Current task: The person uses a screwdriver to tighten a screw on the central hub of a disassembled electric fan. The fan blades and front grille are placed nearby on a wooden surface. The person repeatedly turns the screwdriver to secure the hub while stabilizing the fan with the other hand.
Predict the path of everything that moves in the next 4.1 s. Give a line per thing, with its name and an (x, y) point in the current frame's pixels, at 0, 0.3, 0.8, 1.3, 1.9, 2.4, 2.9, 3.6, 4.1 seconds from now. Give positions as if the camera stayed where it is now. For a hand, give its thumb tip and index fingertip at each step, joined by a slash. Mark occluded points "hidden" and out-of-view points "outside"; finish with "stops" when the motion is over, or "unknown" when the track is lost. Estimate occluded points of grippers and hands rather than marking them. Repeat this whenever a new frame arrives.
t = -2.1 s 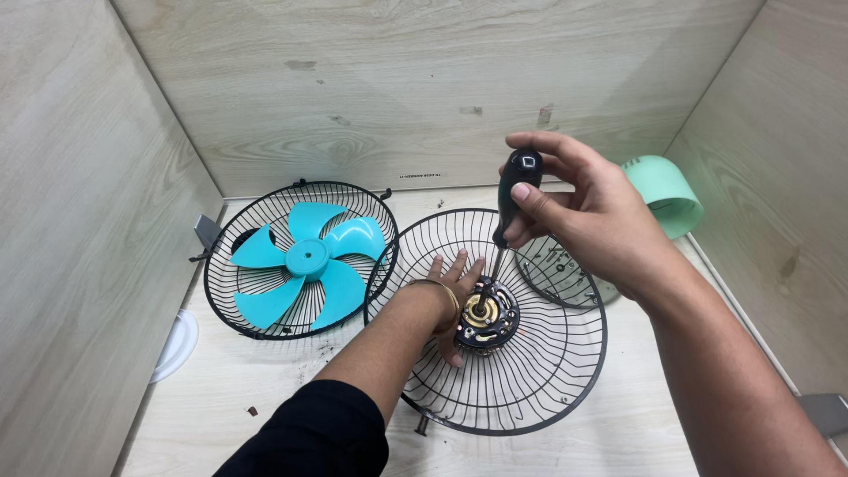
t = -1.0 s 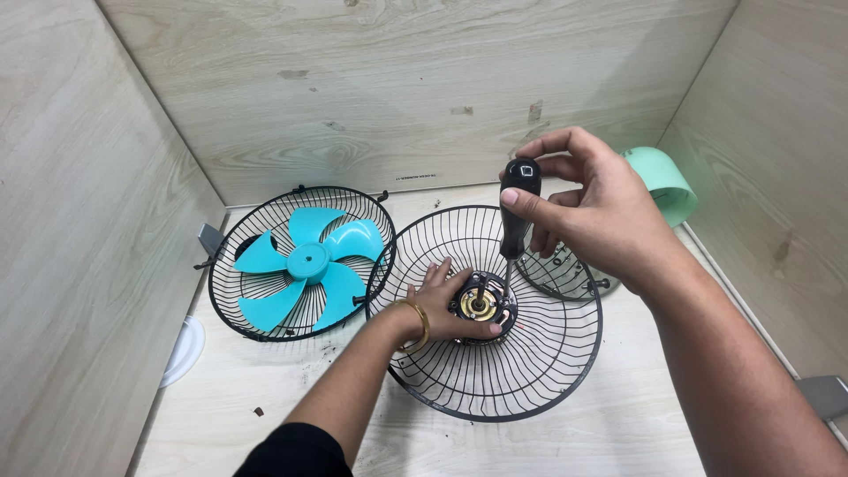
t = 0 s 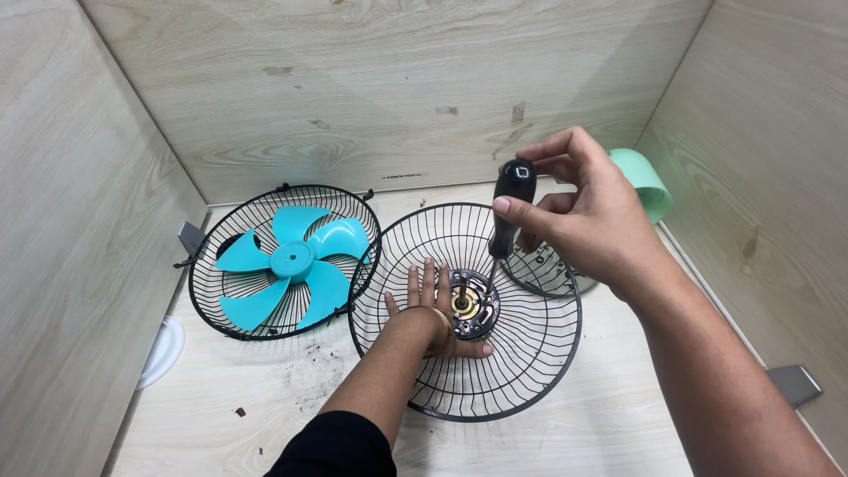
right hand: (506, 203)/(528, 159) (513, 191)/(499, 139) (510, 204)/(536, 163) (506, 200)/(536, 160) (511, 197)/(534, 160) (505, 201)/(536, 160) (510, 191)/(547, 154) stops

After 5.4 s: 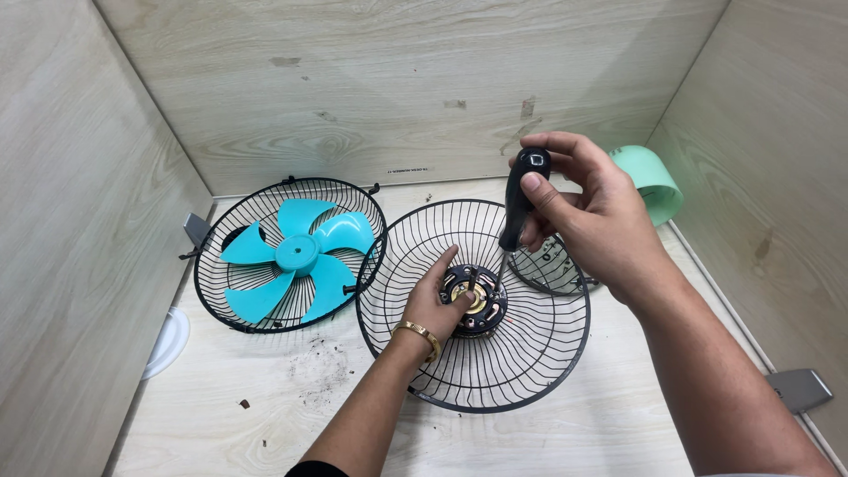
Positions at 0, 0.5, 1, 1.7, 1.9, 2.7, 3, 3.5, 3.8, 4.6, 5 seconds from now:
left hand: (477, 295)/(456, 243) (496, 325)/(468, 256) (497, 324)/(471, 259) (494, 324)/(480, 271) (494, 324)/(484, 276) (494, 325)/(484, 295) (494, 323)/(481, 286) (494, 324)/(478, 280) (493, 324)/(478, 292) (495, 324)/(476, 278) (494, 324)/(478, 285)
right hand: (528, 178)/(527, 143) (523, 179)/(518, 142) (524, 181)/(522, 136) (524, 186)/(520, 140) (523, 192)/(552, 151) (524, 188)/(514, 138) (520, 194)/(538, 148) (512, 194)/(533, 154) (521, 186)/(515, 140) (521, 187)/(544, 152) (523, 185)/(519, 141)

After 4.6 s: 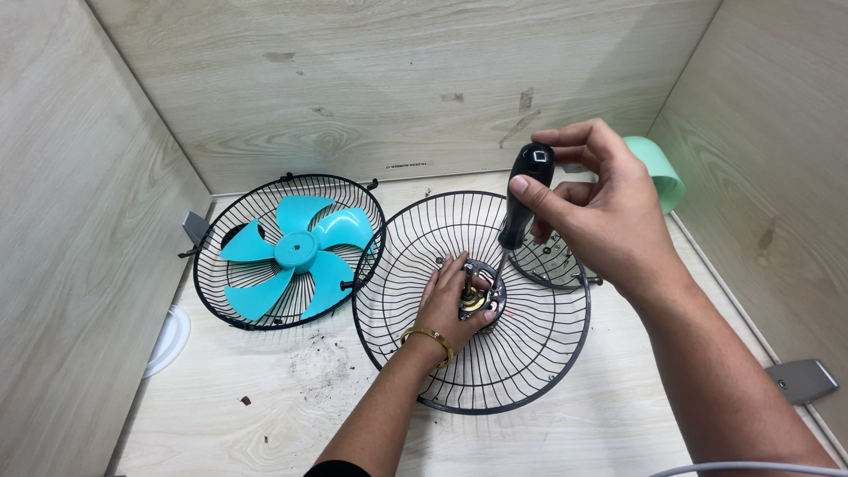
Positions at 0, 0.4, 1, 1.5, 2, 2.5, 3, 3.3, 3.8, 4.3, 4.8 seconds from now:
left hand: (496, 319)/(476, 273) (495, 320)/(478, 280) (493, 318)/(480, 284) stops
right hand: (521, 181)/(544, 145) (523, 179)/(518, 134) (516, 183)/(510, 130) (525, 182)/(526, 126) (529, 183)/(553, 137) (523, 182)/(541, 142) (529, 181)/(534, 138) (532, 176)/(523, 130) (529, 185)/(553, 137) (530, 174)/(541, 145) (525, 188)/(533, 146)

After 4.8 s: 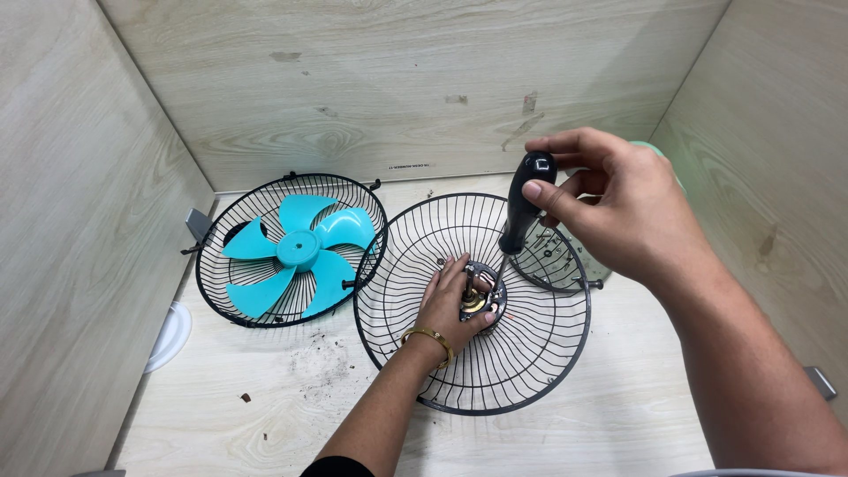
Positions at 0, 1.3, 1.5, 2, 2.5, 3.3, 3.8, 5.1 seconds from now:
right hand: (530, 190)/(538, 149) (535, 185)/(553, 158) (527, 185)/(546, 153) (537, 178)/(557, 166) (534, 187)/(536, 149) (535, 190)/(550, 161) (529, 181)/(546, 151) (543, 194)/(559, 150)

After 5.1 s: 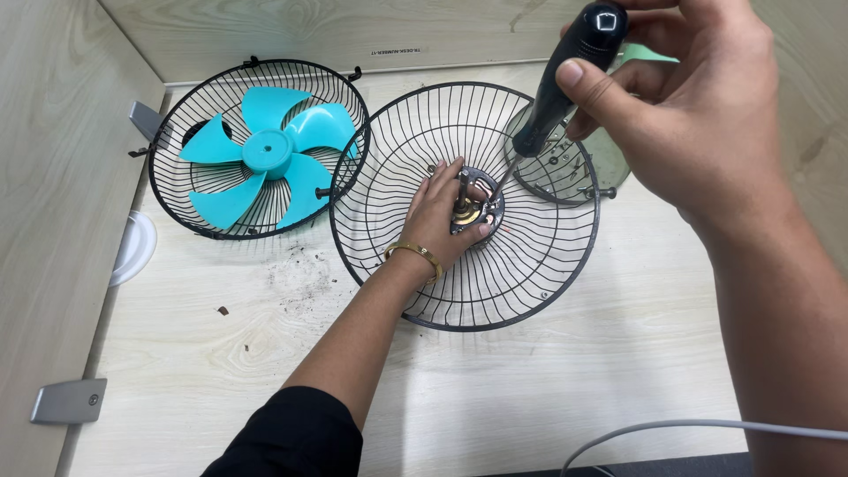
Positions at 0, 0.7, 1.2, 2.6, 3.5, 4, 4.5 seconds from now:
black-handled screwdriver: (543, 117) (543, 108) (533, 114) (533, 105) (546, 102) (538, 99) (537, 99)
left hand: (491, 235)/(478, 201) (486, 242)/(476, 194) (490, 239)/(480, 186) stops
right hand: (572, 62)/outside (557, 75)/outside (537, 75)/(568, 9) (554, 53)/outside (576, 42)/outside (568, 52)/outside (584, 53)/outside

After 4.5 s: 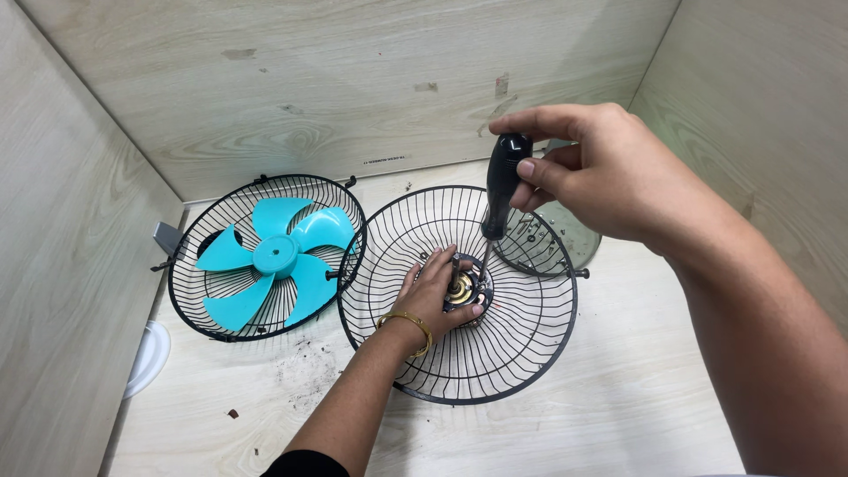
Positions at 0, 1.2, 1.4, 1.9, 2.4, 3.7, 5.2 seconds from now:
black-handled screwdriver: (498, 205) (481, 217) (492, 218) (495, 220) (483, 215) (497, 214) (496, 210)
right hand: (526, 172)/(504, 135) (492, 176)/(490, 139) (492, 170)/(510, 136) (496, 181)/(515, 140) (487, 183)/(483, 138) (493, 172)/(519, 136) (500, 178)/(495, 130)

